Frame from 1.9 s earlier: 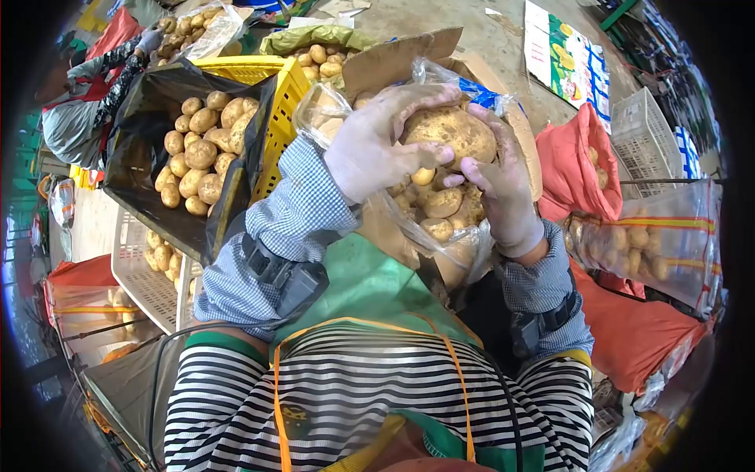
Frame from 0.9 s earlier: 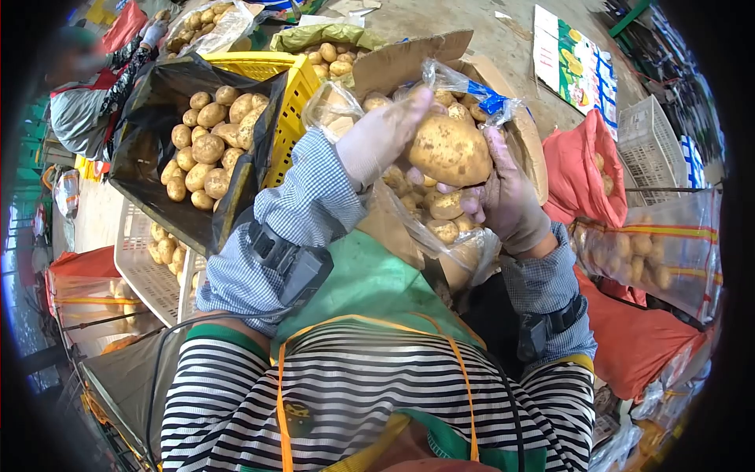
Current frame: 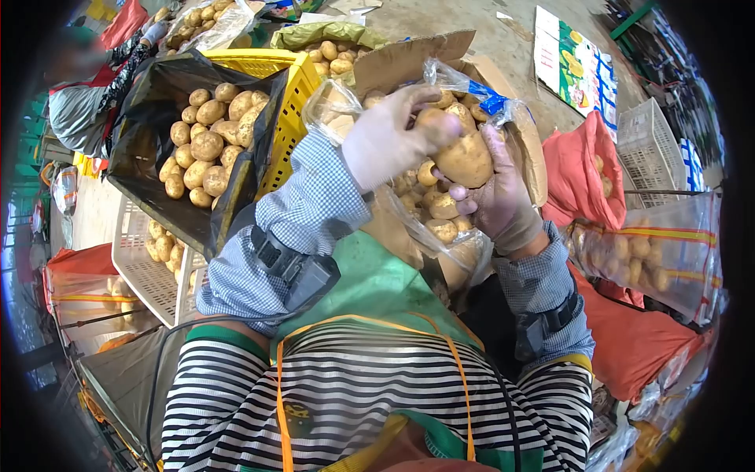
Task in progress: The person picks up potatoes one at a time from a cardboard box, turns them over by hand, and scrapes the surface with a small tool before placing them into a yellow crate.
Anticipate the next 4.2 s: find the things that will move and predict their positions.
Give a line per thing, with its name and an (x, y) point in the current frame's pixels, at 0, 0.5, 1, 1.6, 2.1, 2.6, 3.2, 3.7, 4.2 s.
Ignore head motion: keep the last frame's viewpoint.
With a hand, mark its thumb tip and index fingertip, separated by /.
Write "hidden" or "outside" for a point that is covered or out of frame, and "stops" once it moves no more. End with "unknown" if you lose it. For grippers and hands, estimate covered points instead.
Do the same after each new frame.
large speckled potato: (458, 149) (447, 135) hidden hidden hidden hidden hidden hidden hidden
large dirt-spotted potato: hidden hidden hidden (425, 150) (456, 133) (458, 129) (462, 131) (462, 118) (456, 121)
left hand: (448, 102)/(443, 102) (448, 118)/(451, 105) (229, 53)/(291, 41) (340, 61)/(359, 53) (444, 162)/(450, 103) (456, 153)/(456, 96) (433, 149)/(458, 94) (454, 143)/(440, 68) (442, 124)/(442, 69)
right hand: (496, 130)/(447, 136) (494, 128)/(427, 160) (452, 142)/(448, 149) (420, 167)/(422, 153) (476, 159)/(476, 131) (479, 150)/(469, 124) (496, 131)/(482, 103) (501, 154)/(488, 87) (477, 167)/(486, 96)

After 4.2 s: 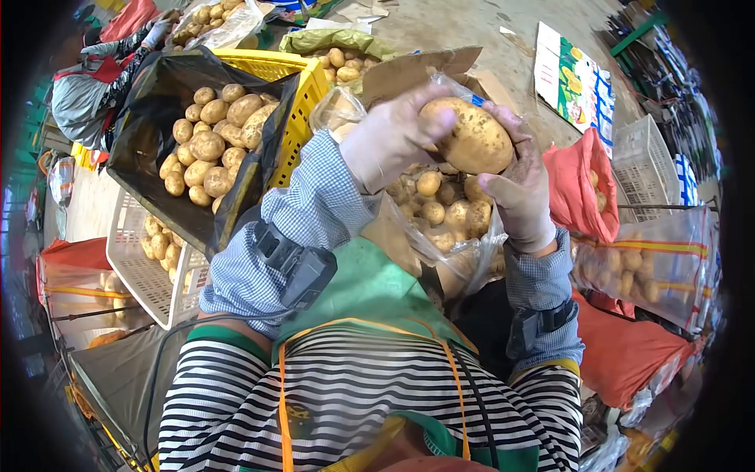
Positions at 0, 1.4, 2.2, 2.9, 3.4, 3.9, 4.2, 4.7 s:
left hand: (455, 138)/(456, 85) (449, 188)/(465, 120) (340, 53)/(356, 45) (460, 143)/(450, 114) (482, 170)/(471, 102) (466, 135)/(462, 103) (460, 121)/(465, 107) (445, 109)/(461, 110)
right hand: (484, 180)/(495, 113) (545, 142)/(504, 109) (463, 214)/(483, 201) (485, 143)/(482, 123) (491, 174)/(502, 117) (481, 180)/(483, 120) stops

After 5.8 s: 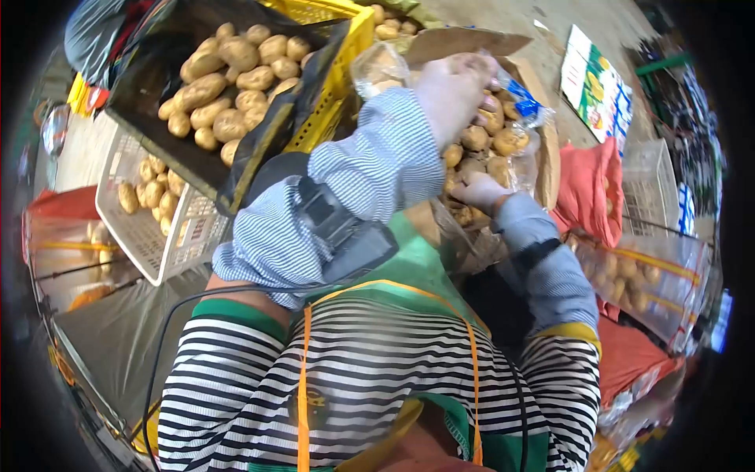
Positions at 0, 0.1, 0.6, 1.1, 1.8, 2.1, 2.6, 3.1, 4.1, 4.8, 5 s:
roundish speckled potato: hidden hidden hidden (473, 164) (527, 146) (529, 143) (536, 124) (539, 130) hidden hidden hidden
left hand: (495, 62)/(496, 70) (497, 61)/(497, 69) (501, 63)/(504, 71) (491, 51)/(494, 56) (532, 177)/(527, 99) (530, 163)/(528, 110) (526, 158)/(545, 89) (529, 146)/(540, 96) (452, 26)/(463, 34) (438, 13)/(454, 22) (445, 19)/(457, 24)
right hand: (455, 192)/(460, 183) (446, 201)/(454, 192) (442, 218)/(444, 209) (481, 181)/(468, 157) (550, 142)/(544, 118) (570, 146)/(549, 119) (566, 145)/(536, 115) (563, 141)/(538, 126) (587, 166)/(575, 154) (477, 80)/(484, 83) (470, 96)/(487, 88)

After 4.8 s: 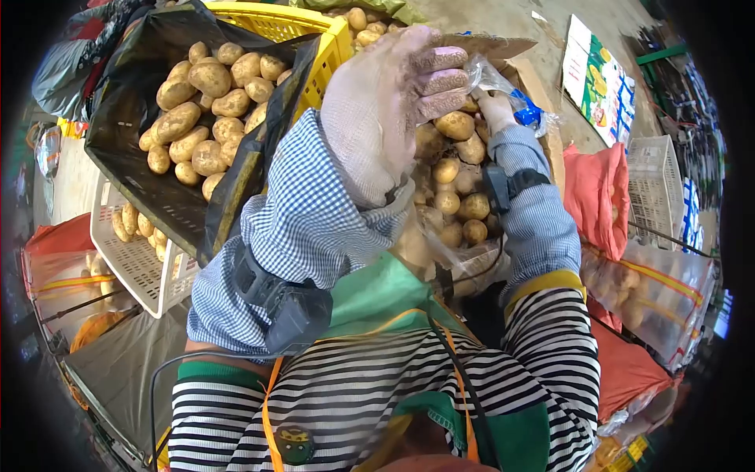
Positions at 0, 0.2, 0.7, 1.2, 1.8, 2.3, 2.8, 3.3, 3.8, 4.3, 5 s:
left hand: (417, 34)/(440, 40) (425, 43)/(445, 43) (412, 37)/(433, 38) (444, 53)/(459, 52) (532, 202)/(536, 124) (506, 203)/(526, 121) (525, 202)/(514, 122) (522, 192)/(532, 118) (550, 212)/(556, 129) (533, 217)/(557, 125) (510, 210)/(554, 126)
right hand: (472, 89)/(480, 90) (465, 109)/(484, 97) (432, 107)/(452, 80) (554, 167)/(512, 136) (539, 220)/(552, 163) (569, 207)/(534, 165) (561, 220)/(535, 177) (564, 235)/(562, 155) (529, 237)/(598, 170) (550, 231)/(580, 163) (564, 235)/(581, 166)

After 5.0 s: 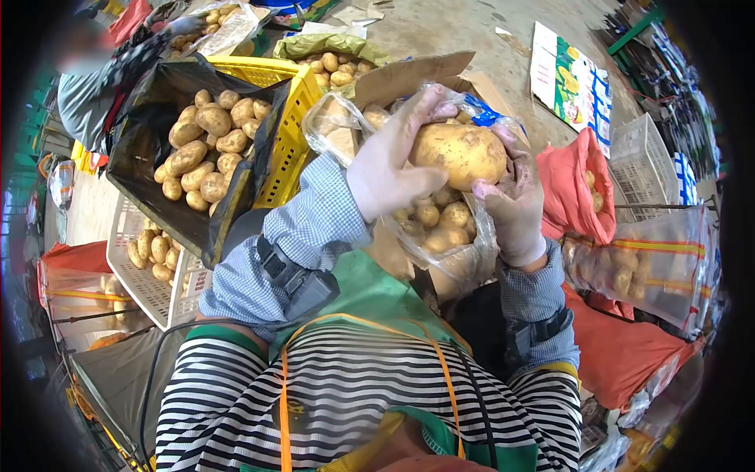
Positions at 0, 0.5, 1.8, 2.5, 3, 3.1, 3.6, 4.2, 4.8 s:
large oval potato: (458, 156) (463, 158) (234, 146) stops
long muddy potato: hidden hidden hidden hidden (393, 127) (400, 128) (453, 167) (453, 163) (438, 165)
left hand: (426, 174)/(444, 99) (423, 175)/(444, 101) (455, 187)/(453, 169) (454, 186)/(452, 167) (445, 159)/(440, 139) (447, 156)/(443, 135) (389, 99)/(386, 76) (433, 119)/(431, 127) (437, 176)/(448, 124)
right hand: (481, 184)/(496, 130) (471, 192)/(499, 130) (400, 153)/(404, 140) (375, 131)/(390, 120) (377, 120)/(394, 117) (397, 116)/(398, 125) (482, 149)/(420, 139) (492, 150)/(442, 151) (460, 176)/(448, 150)

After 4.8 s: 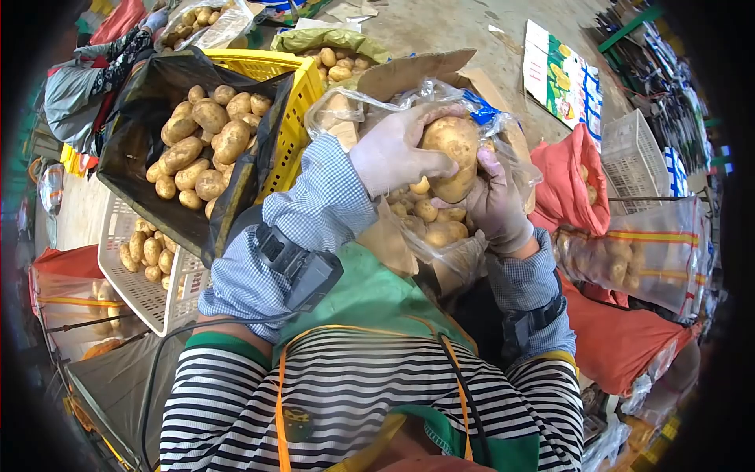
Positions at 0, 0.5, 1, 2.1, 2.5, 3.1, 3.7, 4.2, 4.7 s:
long muddy potato: (451, 157) (457, 143) (458, 141) (445, 139) (219, 66) hidden hidden hidden hidden
left hand: (455, 167)/(462, 118) (459, 155)/(464, 97) (456, 144)/(461, 94) (459, 134)/(434, 104) (170, 79)/(211, 59) (498, 223)/(502, 195) (472, 173)/(467, 158) (456, 149)/(442, 102) (461, 131)/(441, 82)
right hand: (472, 168)/(456, 143) (473, 182)/(471, 132) (480, 171)/(473, 133) (471, 174)/(470, 145) (465, 154)/(457, 133) (414, 162)/(416, 155) (405, 143)/(418, 118) (485, 123)/(429, 124) (477, 138)/(444, 139)

